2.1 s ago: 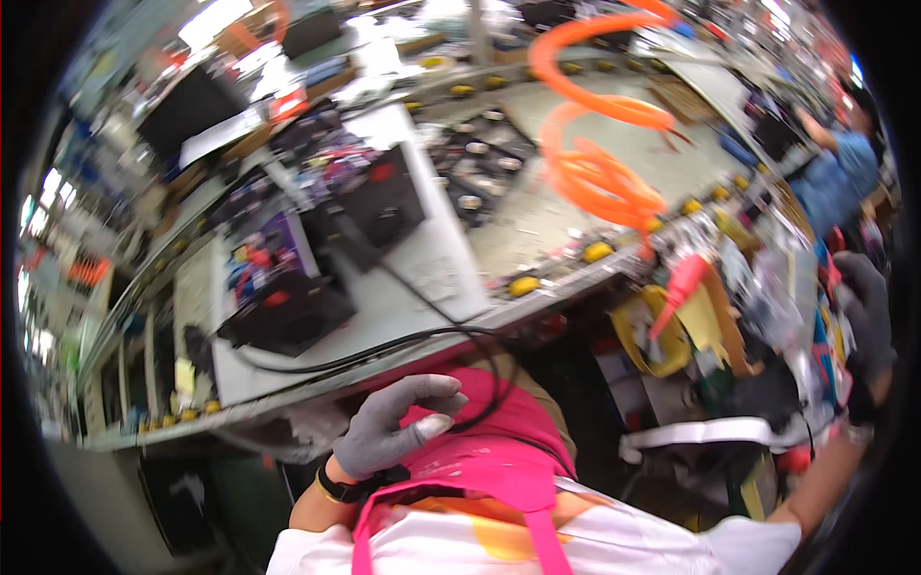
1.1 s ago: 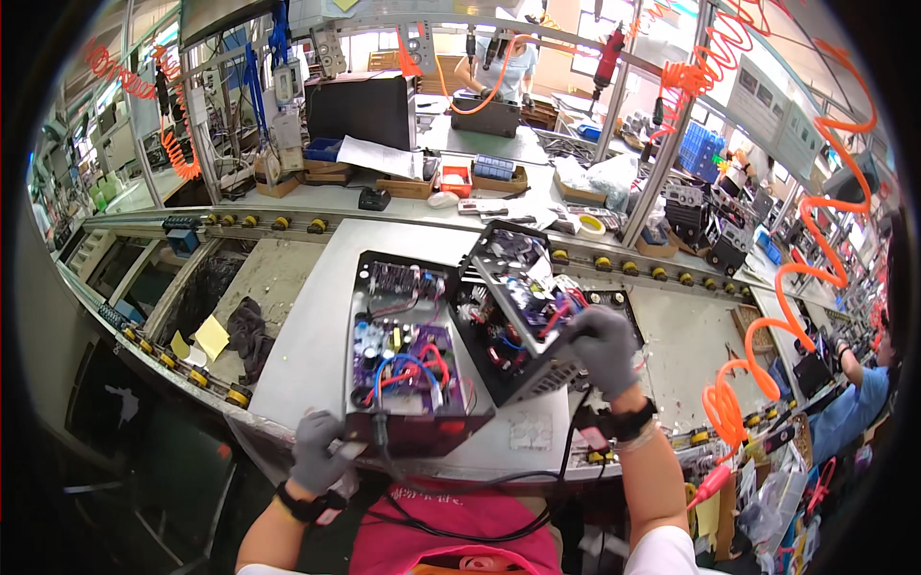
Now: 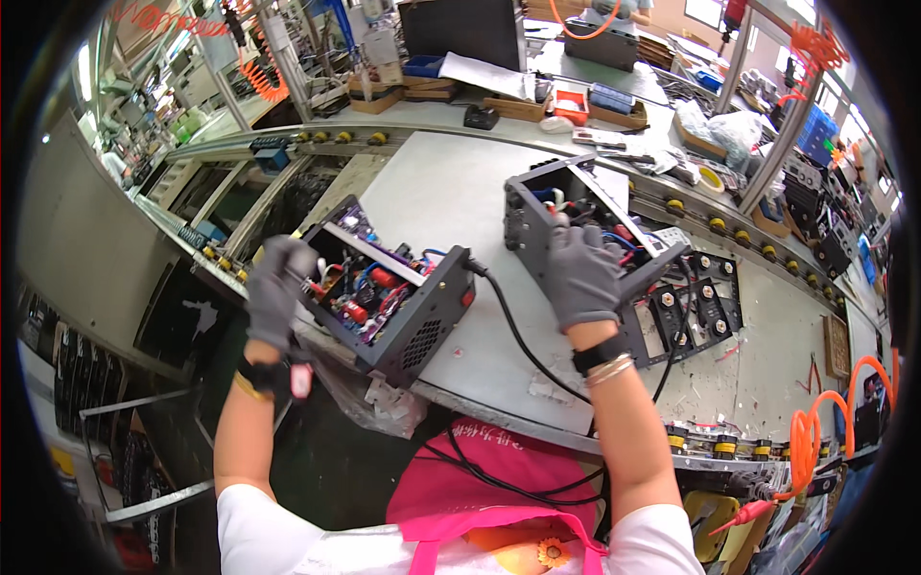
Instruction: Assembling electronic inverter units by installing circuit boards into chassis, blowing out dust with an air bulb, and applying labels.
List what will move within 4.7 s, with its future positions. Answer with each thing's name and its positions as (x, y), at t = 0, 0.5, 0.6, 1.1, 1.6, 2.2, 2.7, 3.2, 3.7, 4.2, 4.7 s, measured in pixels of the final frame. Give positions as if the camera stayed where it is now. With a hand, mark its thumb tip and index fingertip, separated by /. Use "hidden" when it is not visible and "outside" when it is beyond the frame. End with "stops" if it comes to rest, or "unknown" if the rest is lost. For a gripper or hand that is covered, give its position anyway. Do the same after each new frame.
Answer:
black open inverter chassis: (380, 295) (380, 295) (380, 295) (380, 295) (380, 295) (380, 295) (380, 295) (380, 295) (380, 295) (544, 322) (544, 322)
black open inverter chassis: (583, 237) (606, 260) (607, 264) (687, 286) (718, 297) stops
small silver printed label: hidden hidden hidden hidden hidden hidden (707, 567) (630, 532) (597, 460) (542, 439) (543, 435)
white conveyor pallet board: (475, 266) (491, 276) (493, 277) (548, 282) (595, 298) stops
left hand: (311, 261)/(301, 254) (317, 288)/(319, 280) (321, 288)/(324, 279) (388, 321)/(388, 316) (400, 302)/(403, 298) (485, 362)/(472, 356) (489, 356)/(500, 335) (606, 540)/(645, 480) (570, 477)/(574, 467) (538, 447)/(550, 391) (537, 428)/(557, 384)
right hand: (563, 252)/(566, 220) (603, 292)/(606, 257) (611, 295)/(614, 262) (668, 288)/(679, 283) (724, 346)/(741, 330) outside/(685, 562) (697, 573)/(690, 570) (654, 541)/(659, 536) (588, 476)/(589, 452) (547, 435)/(538, 425) (550, 431)/(541, 425)

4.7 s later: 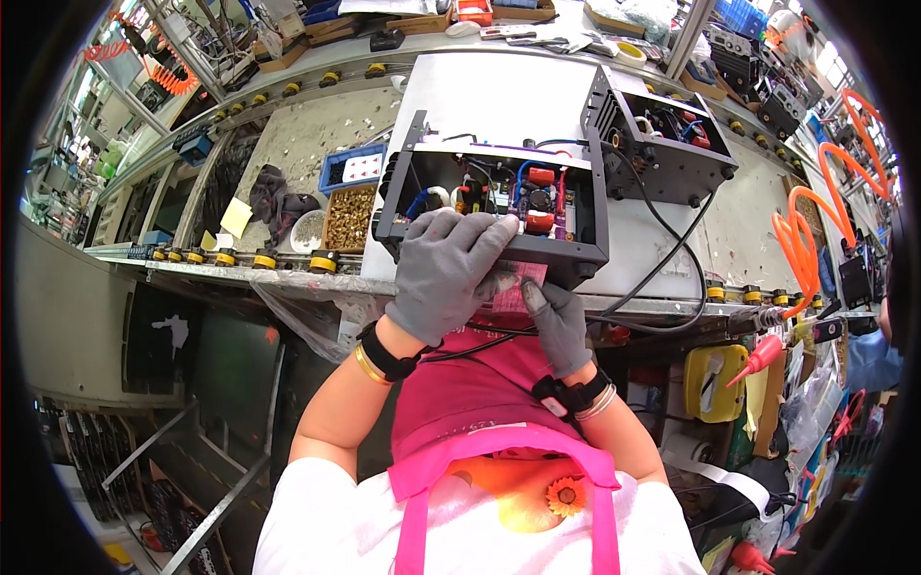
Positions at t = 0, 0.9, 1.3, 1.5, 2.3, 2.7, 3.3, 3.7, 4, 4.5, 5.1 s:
black open inverter chassis: (495, 201) (497, 200) (493, 199) (496, 202) (484, 198) (476, 195) (488, 192) (509, 190) (502, 204) stops
yellow-backed label sheet: (824, 413) (824, 413) (824, 413) (824, 413) (824, 413) (826, 406) (837, 397) hidden (723, 380) (622, 336) (613, 342)
left hand: (508, 280)/(514, 221) (513, 266)/(515, 222) (477, 266)/(512, 224) (478, 270)/(513, 218) (628, 260)/(641, 227) (615, 265)/(620, 240) (621, 266)/(622, 242) (627, 271)/(636, 245) (713, 345)/(697, 259) (647, 339)/(653, 269) (635, 356)/(648, 287)
right hand: (525, 288)/(515, 288) (528, 289)/(533, 298) (518, 300)/(503, 290) (514, 313)/(505, 303) (846, 388)/(850, 391) (814, 425)/(823, 433) (826, 415)/(833, 412) unknown

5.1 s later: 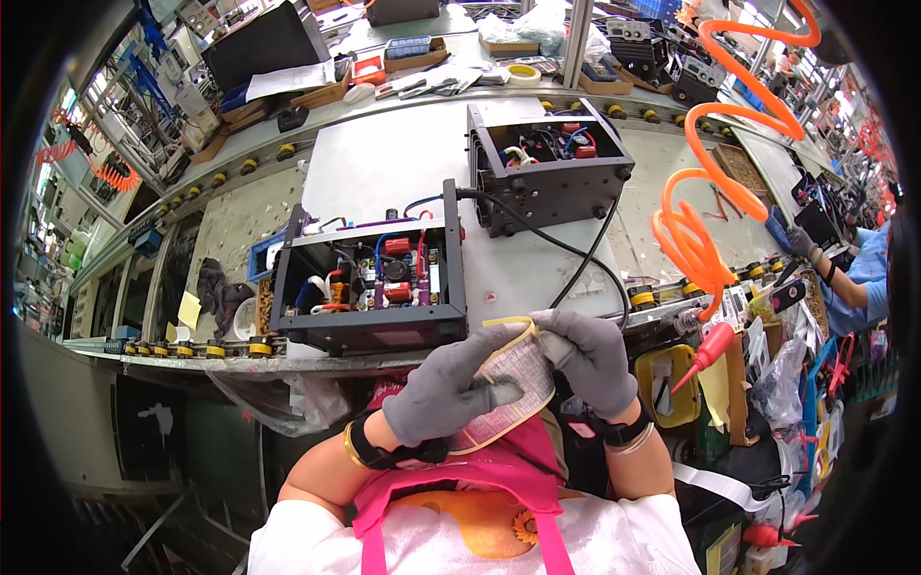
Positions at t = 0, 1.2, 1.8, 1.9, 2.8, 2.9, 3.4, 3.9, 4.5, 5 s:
small silver printed label: hidden (559, 255) (586, 202) (586, 202) (585, 203) (585, 202) (586, 192) stops
yellow-backed label sheet: (504, 385) (492, 420) (444, 427) (444, 427) (442, 427) (443, 426) (442, 426) (448, 391) (822, 319) hidden
left hand: (520, 398)/(523, 327) (517, 350)/(512, 324) (453, 363)/(455, 365) (452, 362)/(457, 366) (449, 360)/(452, 367) (448, 359)/(453, 366) (448, 364)/(452, 367) (380, 381)/(390, 362) (328, 298)/(325, 256) (297, 263)/(280, 221)
right hand: (544, 341)/(534, 318) (569, 252)/(560, 248) (589, 203)/(589, 200) (590, 205)/(589, 201) (587, 198)/(585, 197) (583, 196)/(585, 199) (559, 225)/(559, 228) (532, 417)/(526, 399) (818, 348)/(813, 341) (811, 368)/(812, 355)

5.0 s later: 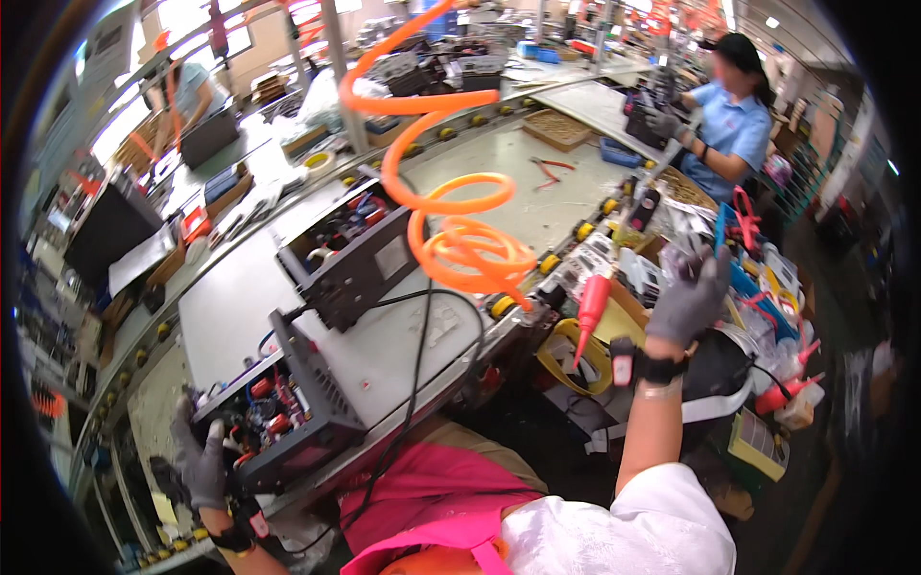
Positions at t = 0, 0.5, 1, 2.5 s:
black open inverter chassis: (276, 410) (275, 413) (276, 436) (281, 483)
black open inverter chassis: (350, 252) (349, 250) (367, 251) (265, 326)
small silver printed label: (391, 257) (391, 258) (416, 265) hidden
left hand: (212, 425)/(184, 396) (213, 442)/(193, 410) (224, 482)/(188, 466) (286, 510)/(263, 489)
right hand: (714, 263)/(707, 251) (385, 229)/(383, 199) (409, 201)/(425, 198) (372, 534)/(358, 509)

